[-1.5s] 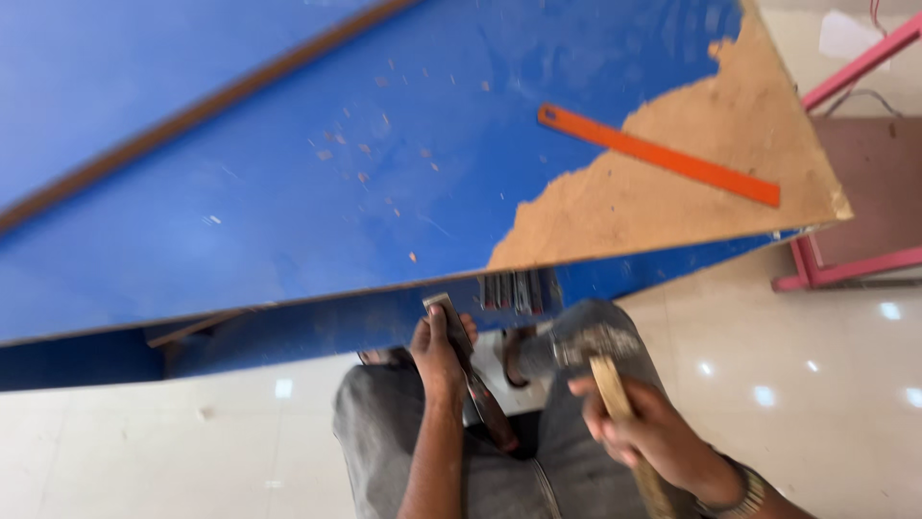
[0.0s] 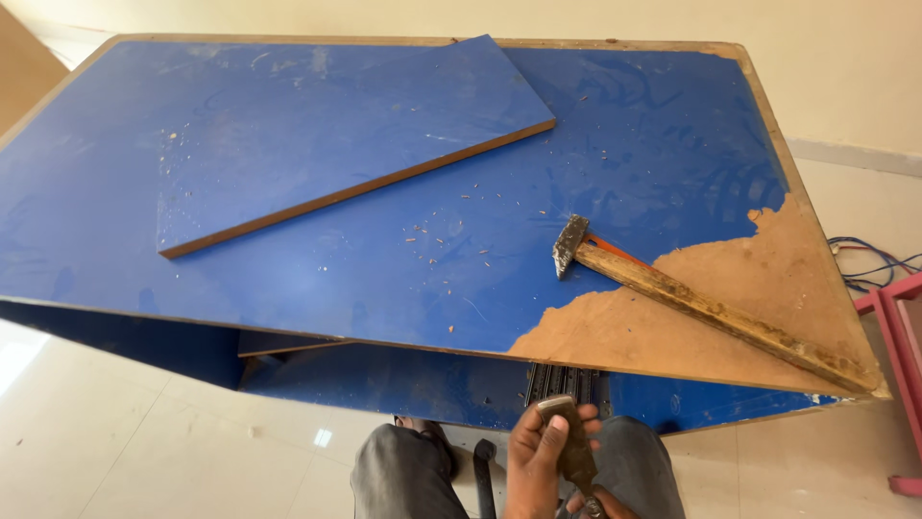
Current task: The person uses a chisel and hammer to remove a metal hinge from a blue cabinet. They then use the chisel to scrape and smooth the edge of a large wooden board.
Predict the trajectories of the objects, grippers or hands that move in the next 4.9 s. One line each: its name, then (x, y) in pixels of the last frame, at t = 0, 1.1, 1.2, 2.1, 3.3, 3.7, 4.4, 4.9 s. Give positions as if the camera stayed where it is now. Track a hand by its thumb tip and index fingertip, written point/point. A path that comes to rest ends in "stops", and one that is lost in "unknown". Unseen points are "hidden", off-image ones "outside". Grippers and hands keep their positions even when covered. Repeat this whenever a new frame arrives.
wide chisel with dark handle: (579, 464) (560, 489) (563, 497) (573, 486) outside stops
left hand: (558, 419)/(570, 406) (533, 433)/(538, 412) (534, 438)/(541, 416) (538, 441)/(546, 413) (552, 453)/(561, 431) (549, 450)/(551, 424) (531, 453)/(548, 434) (524, 447)/(544, 431)
right hand: (574, 515)/(572, 497) outside outside outside outside outside outside outside

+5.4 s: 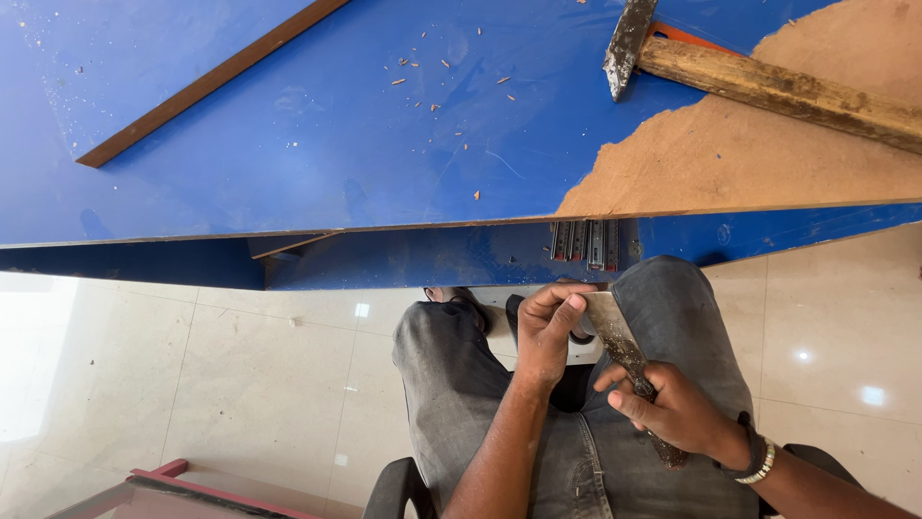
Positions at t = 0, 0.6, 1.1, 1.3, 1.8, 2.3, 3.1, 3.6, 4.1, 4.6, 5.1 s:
wooden-handled hammer: (756, 84) (756, 84) (756, 84) (756, 84) (756, 84) (756, 84) (756, 84) (756, 84) (774, 92) (722, 322) (715, 310)
wide chisel with dark handle: (634, 372) (633, 372) (633, 373) (628, 363) (626, 372) (634, 374) (623, 373) (603, 309) (584, 258) (583, 252) (578, 247)
left hand: (579, 297)/(592, 294) (575, 300)/(591, 294) (577, 299)/(594, 296) (593, 297)/(609, 288) (607, 320)/(614, 278) (618, 331)/(627, 297) (612, 329)/(627, 309) (616, 278)/(637, 281) (599, 230)/(616, 233) (600, 231)/(609, 234) (596, 231)/(608, 235)
right hand: (613, 398)/(603, 392) (616, 397)/(604, 395) (613, 399)/(601, 392) (616, 396)/(601, 376) (622, 390)/(601, 370) (611, 405)/(621, 384) (604, 404)/(615, 376) (812, 266)/(848, 236) (827, 140)/(864, 107) (755, 355)/(758, 317) (738, 333)/(750, 297)

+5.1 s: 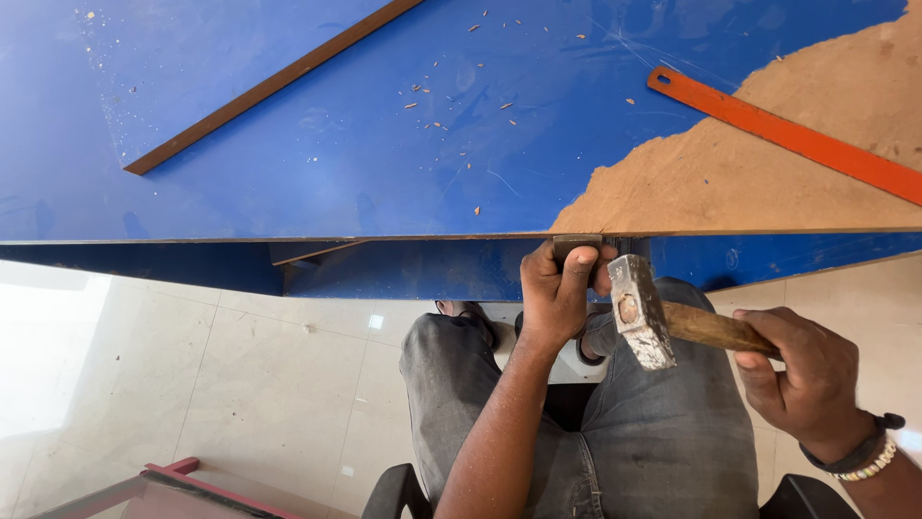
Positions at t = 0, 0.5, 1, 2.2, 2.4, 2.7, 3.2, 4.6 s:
wooden-handled hammer: (713, 330) (693, 344) (693, 305) (894, 328) (860, 346) (855, 363) outside (910, 151)
wide chisel with dark handle: (576, 262) (580, 265) (579, 263) (561, 192) (592, 130) (602, 128) (610, 117) (602, 108)
orange hacksaw blade: (789, 137) (789, 137) (789, 137) (789, 137) (789, 137) (809, 170) (805, 180) (832, 172)
left hand: (592, 247)/(606, 252) (567, 249)/(604, 256) (564, 247)/(590, 258) (798, 162)/(725, 158) (806, 113)/(729, 112) (781, 126)/(743, 74) (765, 119)/(799, 46) (753, 116)/(757, 70)
right hand: (731, 352)/(744, 318) (722, 350)/(738, 318) (716, 333)/(733, 306) outside/(879, 362) (909, 412)/(866, 380) (900, 414)/(853, 384) outside outside

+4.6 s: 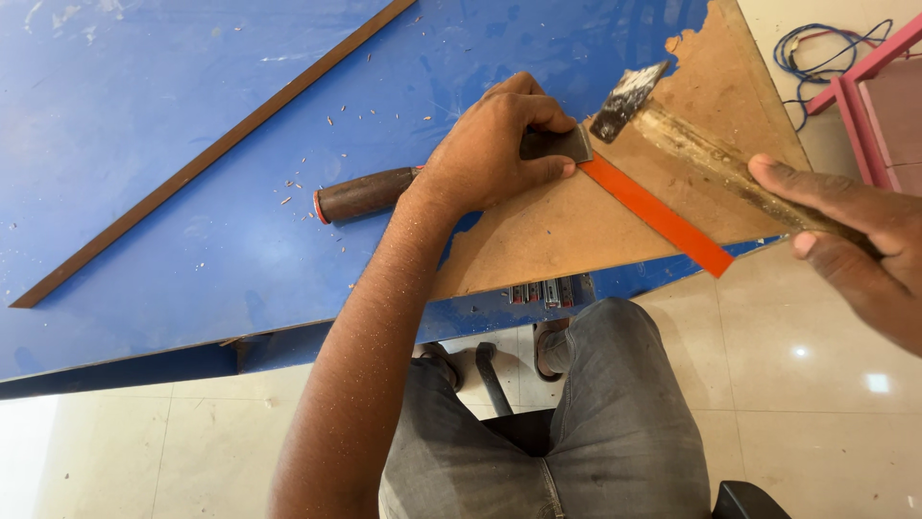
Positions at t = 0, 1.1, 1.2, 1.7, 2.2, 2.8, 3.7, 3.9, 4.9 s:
wooden-handled hammer: (720, 166) (706, 179) (708, 184) (712, 149) outside outside outside stops
wide chisel with dark handle: (449, 176) (448, 173) (449, 172) (450, 174) (447, 171) (442, 139) (434, 147) (431, 146) (431, 154)
left hand: (570, 167)/(566, 128) (569, 163)/(565, 126) (569, 163)/(565, 126) (570, 170)/(568, 126) (574, 157)/(561, 131) (574, 108)/(558, 103) (582, 108)/(543, 119) (579, 84)/(547, 106) (571, 84)/(546, 103)
right hand: (799, 237)/(760, 176) (802, 231)/(767, 173) (798, 237)/(760, 176) (769, 201)/(736, 134) outside outside outside stops

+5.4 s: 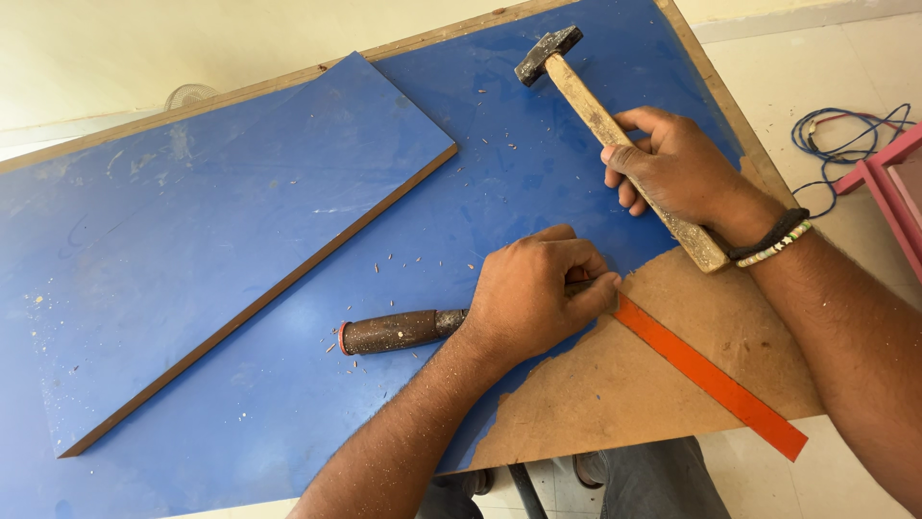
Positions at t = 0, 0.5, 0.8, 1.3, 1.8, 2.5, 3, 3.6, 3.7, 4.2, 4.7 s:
wooden-handled hammer: (614, 138) (612, 138) (613, 138) (610, 137) (602, 141) (599, 165) (652, 207) (660, 211) (665, 204) (648, 215) (649, 214)
wide chisel with dark handle: (473, 320) (476, 321) (464, 322) (474, 338) (467, 344) (550, 296) (579, 263) (499, 323) (508, 311) (504, 302) (496, 315)
left hand: (613, 283)/(593, 283) (625, 336)/(598, 312) (608, 304)/(598, 291) (605, 328)/(588, 277) (604, 330)/(583, 277) (597, 326)/(579, 276) (622, 297)/(591, 258) (592, 309)/(549, 261) (597, 298)/(554, 253) (592, 289)/(548, 244) (577, 298)/(543, 257)
right hand: (606, 148)/(600, 138) (605, 148)/(598, 137) (603, 148)/(597, 139) (603, 148)/(597, 137) (601, 156)/(595, 143) (602, 184)/(612, 183) (686, 302)/(698, 268) (750, 288)/(726, 262) (760, 283)/(733, 262) (736, 282)/(712, 277) (781, 263)/(764, 272)

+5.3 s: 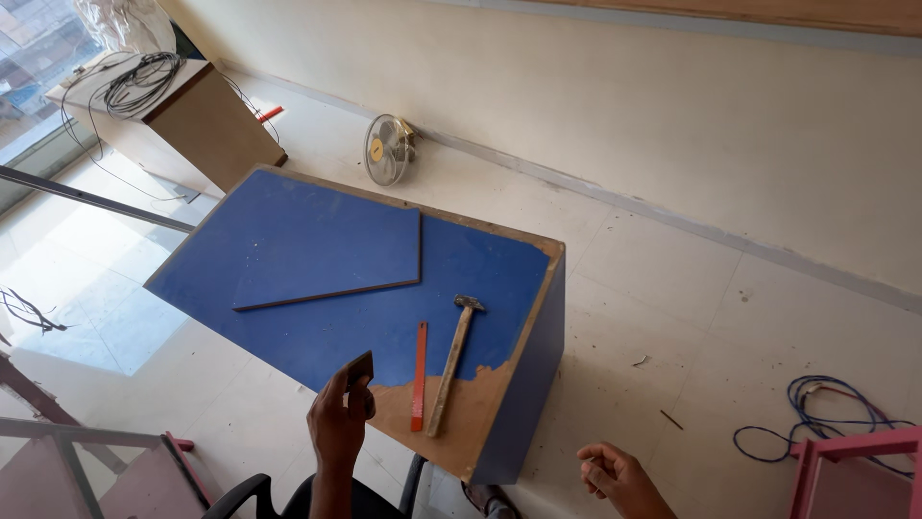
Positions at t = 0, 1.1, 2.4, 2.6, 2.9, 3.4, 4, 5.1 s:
wide chisel with dark handle: (350, 386) (701, 209) outside outside outside outside outside outside
left hand: (363, 381)/(361, 369) (682, 179)/(678, 180) outside outside outside outside outside outside
right hand: (583, 465)/(580, 462) (719, 259)/(723, 235) outside outside outside outside outside outside

